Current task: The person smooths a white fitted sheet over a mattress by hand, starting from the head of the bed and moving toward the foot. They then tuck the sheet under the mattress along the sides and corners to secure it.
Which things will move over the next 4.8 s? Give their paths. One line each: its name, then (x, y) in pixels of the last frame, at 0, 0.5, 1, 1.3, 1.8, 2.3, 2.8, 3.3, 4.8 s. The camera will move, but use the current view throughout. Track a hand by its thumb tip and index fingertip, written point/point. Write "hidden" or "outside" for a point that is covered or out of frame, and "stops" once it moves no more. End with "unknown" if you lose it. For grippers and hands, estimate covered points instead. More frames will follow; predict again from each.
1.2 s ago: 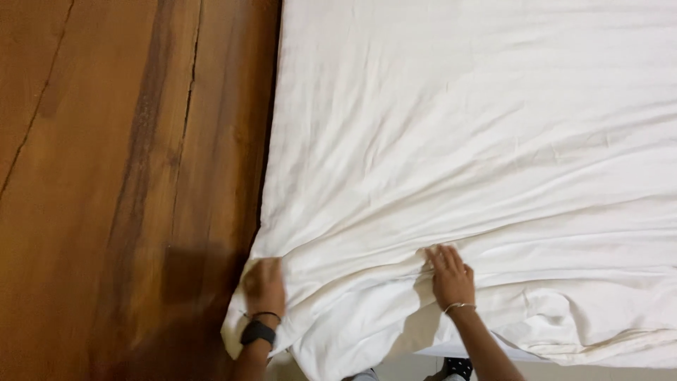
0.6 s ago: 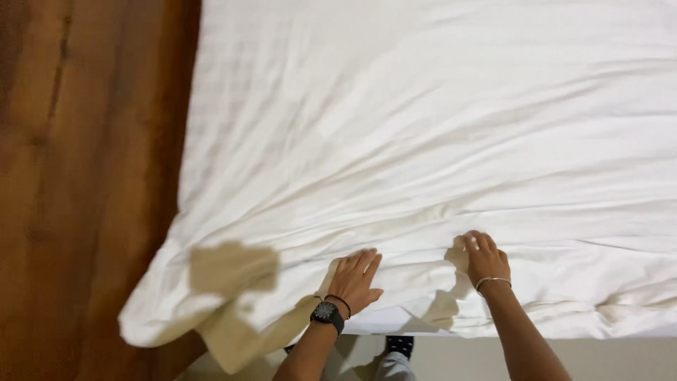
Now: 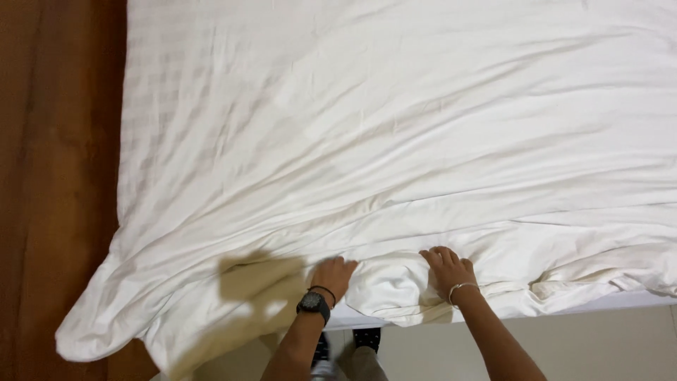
white bed sheet: (391, 164) (423, 173) (472, 184) (492, 181) (517, 184) (524, 181) (533, 166) (543, 181) (565, 180)
left hand: (347, 275)/(352, 268) (358, 357)/(361, 363) (423, 307)/(431, 296) (480, 296)/(481, 273) (520, 288)/(525, 266) (510, 286)/(510, 281) (526, 307)/(525, 302) (505, 304)/(497, 304) (621, 322)/(619, 297)
right hand: (441, 279)/(425, 254) (445, 345)/(442, 341) (562, 310)/(542, 277) (596, 305)/(576, 279) (589, 286)/(585, 278) (601, 298)/(603, 294) (592, 312)/(599, 300) (616, 324)/(608, 322) outside

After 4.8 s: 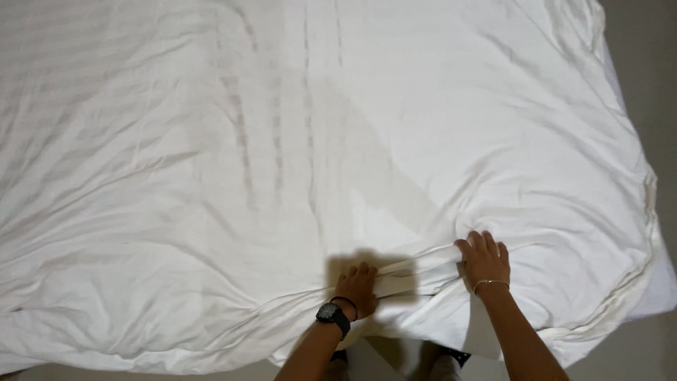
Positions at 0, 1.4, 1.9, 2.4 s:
white bed sheet: (307, 175) (291, 166) (302, 160) (310, 161)
left hand: (373, 299)/(373, 274) (418, 279)/(423, 269) (463, 297)/(464, 277) (457, 314)/(462, 308)
right hand: (462, 266)/(459, 248) (505, 284)/(505, 244) (479, 280)/(462, 257) (501, 270)/(488, 247)

